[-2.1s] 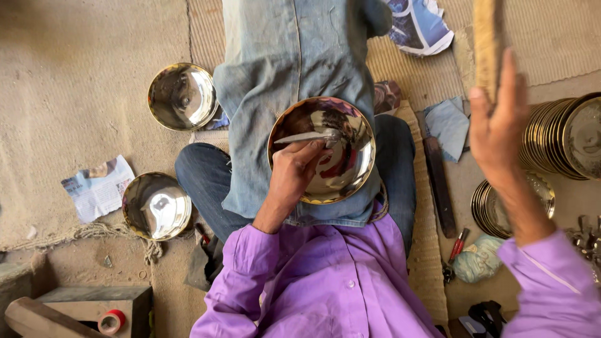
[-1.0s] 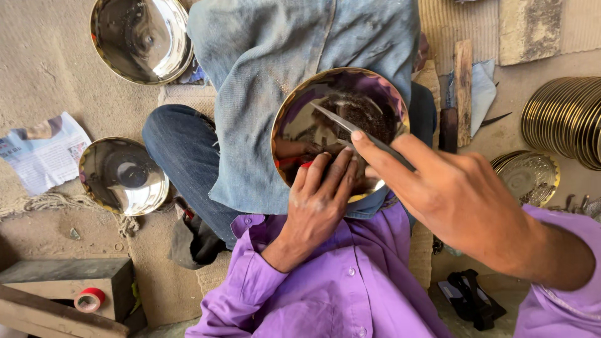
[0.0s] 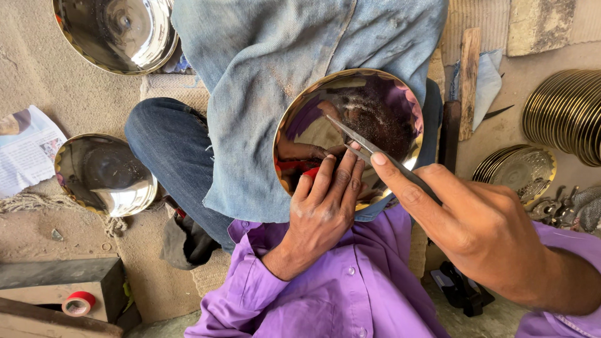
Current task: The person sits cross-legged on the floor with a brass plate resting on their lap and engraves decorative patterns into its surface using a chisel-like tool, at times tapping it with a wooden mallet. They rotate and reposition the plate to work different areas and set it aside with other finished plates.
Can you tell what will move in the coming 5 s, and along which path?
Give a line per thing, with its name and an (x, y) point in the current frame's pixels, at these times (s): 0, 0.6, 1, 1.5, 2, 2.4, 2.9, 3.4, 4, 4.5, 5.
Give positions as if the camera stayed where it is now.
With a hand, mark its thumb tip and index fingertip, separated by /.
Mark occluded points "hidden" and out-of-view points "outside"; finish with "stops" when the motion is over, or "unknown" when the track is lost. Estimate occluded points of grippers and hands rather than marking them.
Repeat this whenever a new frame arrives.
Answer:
metal divider compass: (380, 156) (376, 129) (334, 118) (390, 122) (386, 123) (386, 121) (391, 127) (398, 131) (399, 136) (403, 140) (404, 144)
left hand: (358, 183)/(357, 156) (345, 187)/(351, 164) (290, 119)/(281, 112) (291, 178)/(282, 192) (295, 120)/(285, 124) (301, 105)/(286, 99) (299, 127)/(283, 127) (296, 176)/(274, 185) (298, 178)/(278, 191) (296, 184)/(286, 195) (291, 160)/(280, 171)
right hand: (421, 201)/(381, 157) (422, 158)/(364, 125) (381, 131)/(327, 106) (388, 166)/(384, 88) (381, 166)/(381, 91) (382, 167)/(383, 93) (381, 172)/(387, 98) (385, 177)/(400, 102) (386, 180)/(400, 108) (385, 182)/(408, 110) (380, 181)/(406, 113)

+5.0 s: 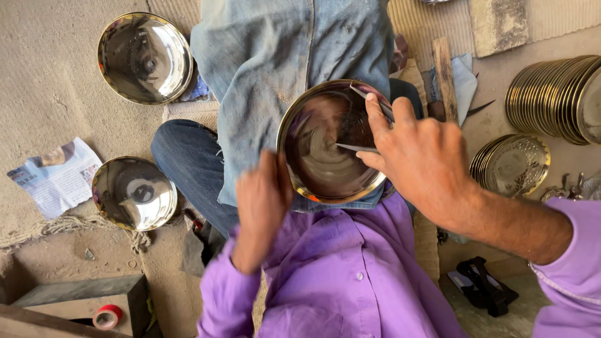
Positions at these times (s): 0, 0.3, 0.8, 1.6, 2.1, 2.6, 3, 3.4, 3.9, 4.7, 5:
metal divider compass: (377, 124) (384, 139) (472, 156) (446, 151) (442, 155) (442, 160) (445, 162) (443, 166) (470, 168) (415, 167) (398, 159)
shiny brass plate: (337, 142) (338, 142) (172, 116) (146, 59) stops
shiny brass plate: (134, 193) (134, 193) (134, 193) (134, 193) (134, 193) (136, 196) (136, 193) (129, 190) (301, 234) (351, 134) (345, 135)
left hand: (288, 153)/(280, 163) (291, 176)/(288, 177) (162, 177)/(167, 173) (118, 108)/(123, 111) (127, 212)/(121, 224) (127, 206)/(110, 219) (126, 201)/(104, 217) (73, 202)/(73, 209) (204, 242)/(185, 249) (305, 156)/(313, 137) (356, 190)/(347, 161)
right hand: (364, 159)/(374, 97) (371, 165)/(391, 106) (443, 166)/(487, 132) (429, 161)/(458, 124) (428, 164)/(456, 127) (430, 168)/(456, 133) (433, 170)/(456, 135) (432, 170)/(455, 137) (446, 187)/(488, 145) (405, 180)/(432, 141) (400, 174)/(412, 142)

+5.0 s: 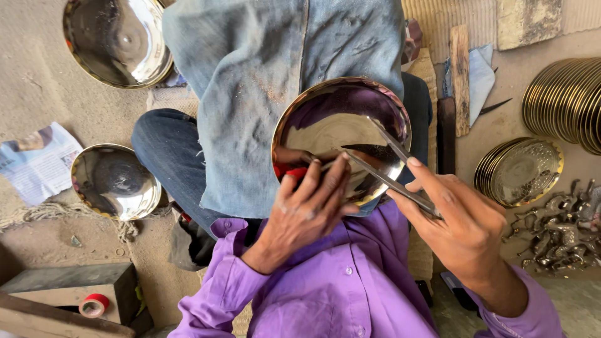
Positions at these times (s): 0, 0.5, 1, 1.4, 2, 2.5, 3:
metal divider compass: (399, 174) (380, 160) (376, 159) (377, 160) (375, 160) (375, 160) (369, 154)
left hand: (350, 201)/(343, 168) (345, 189)/(344, 160) (344, 189)/(343, 162) (344, 190)/(341, 161) (345, 190)/(340, 162) (346, 189)/(342, 161) (340, 188)/(342, 163)
right hand: (400, 190)/(417, 158) (388, 186)/(397, 156) (386, 186)/(393, 156) (386, 187)/(394, 158) (385, 191)/(393, 158) (386, 191)/(394, 157) (389, 184)/(375, 150)

